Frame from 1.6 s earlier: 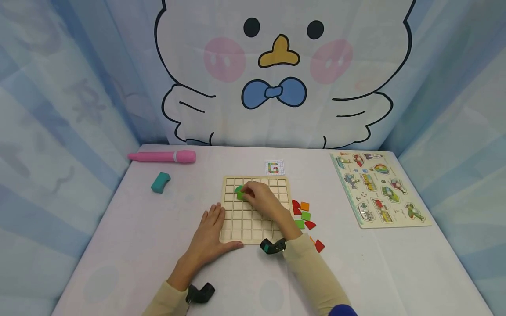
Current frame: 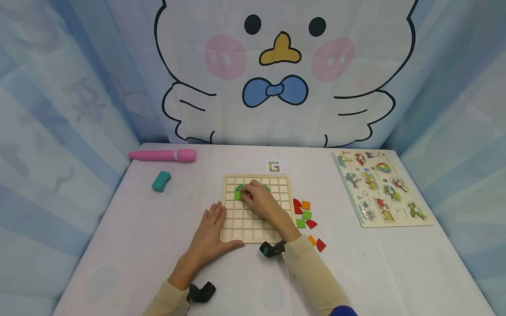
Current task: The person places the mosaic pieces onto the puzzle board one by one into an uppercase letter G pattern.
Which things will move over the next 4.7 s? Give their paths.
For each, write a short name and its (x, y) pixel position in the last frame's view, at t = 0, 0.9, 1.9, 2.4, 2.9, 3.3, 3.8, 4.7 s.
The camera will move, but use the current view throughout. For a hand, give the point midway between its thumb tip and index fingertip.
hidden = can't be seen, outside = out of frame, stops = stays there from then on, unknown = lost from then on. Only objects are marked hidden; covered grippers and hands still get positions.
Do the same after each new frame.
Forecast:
orange square tile: (306, 205) (306, 205) hidden hidden hidden (306, 204) (307, 203) (289, 193)
right hand: (242, 194) (257, 192) (282, 189) (296, 193) (303, 198) (306, 202) (307, 202) (290, 193)

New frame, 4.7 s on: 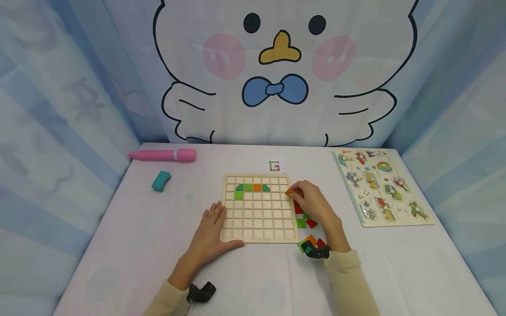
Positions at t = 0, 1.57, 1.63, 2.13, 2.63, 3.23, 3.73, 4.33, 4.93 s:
orange square tile: (289, 192) (248, 200) (246, 200) (240, 202) stops
right hand: (291, 193) (250, 198) (249, 198) (242, 199) (240, 201) (241, 202) (245, 202) (256, 201) (275, 199)

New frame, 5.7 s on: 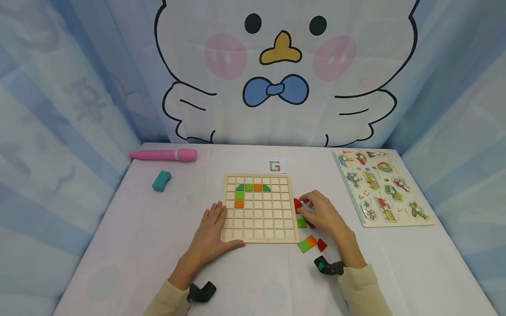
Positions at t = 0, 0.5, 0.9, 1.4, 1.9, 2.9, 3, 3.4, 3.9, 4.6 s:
light green square tile: hidden (307, 214) (307, 215) (307, 213) (296, 202) (268, 202) (266, 202) (259, 202) (248, 207) (240, 212)
right hand: (300, 205) (306, 212) (307, 214) (307, 213) (296, 202) (269, 201) (266, 201) (259, 202) (249, 205) (241, 210)

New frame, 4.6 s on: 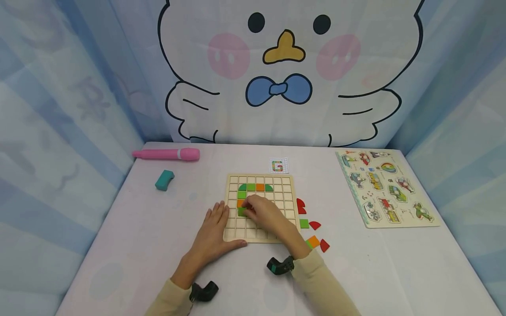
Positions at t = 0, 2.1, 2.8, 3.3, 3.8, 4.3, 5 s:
right hand: (244, 210) (261, 196) (274, 194) (287, 196) (297, 195) (300, 203) (302, 208)

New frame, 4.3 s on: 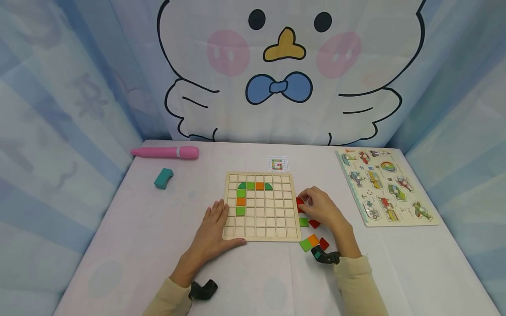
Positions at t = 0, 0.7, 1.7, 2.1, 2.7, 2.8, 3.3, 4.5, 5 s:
red quarter-circle tile: (300, 209) (301, 208) (300, 204) (293, 200) (273, 202) (270, 203) (264, 205) (248, 209) (240, 216)
right hand: (299, 202) (301, 207) (298, 206) (293, 201) (274, 201) (271, 202) (264, 207) (248, 211) (242, 217)

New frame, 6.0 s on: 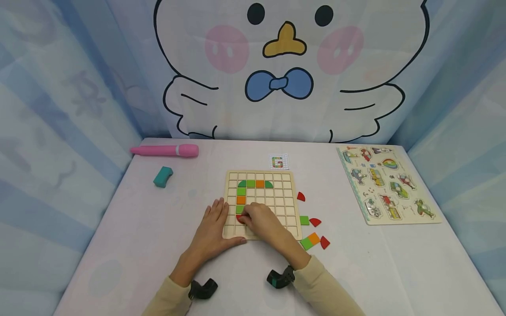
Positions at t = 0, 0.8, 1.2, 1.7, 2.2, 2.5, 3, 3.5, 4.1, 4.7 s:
light green square tile: (304, 220) (304, 220) (304, 220) (304, 220) (304, 220) (304, 220) (304, 220) (305, 220) (304, 217) (292, 211)
right hand: (242, 218) (248, 209) (255, 203) (270, 201) (285, 206) (292, 210) (301, 218) (305, 222) (303, 218) (291, 212)

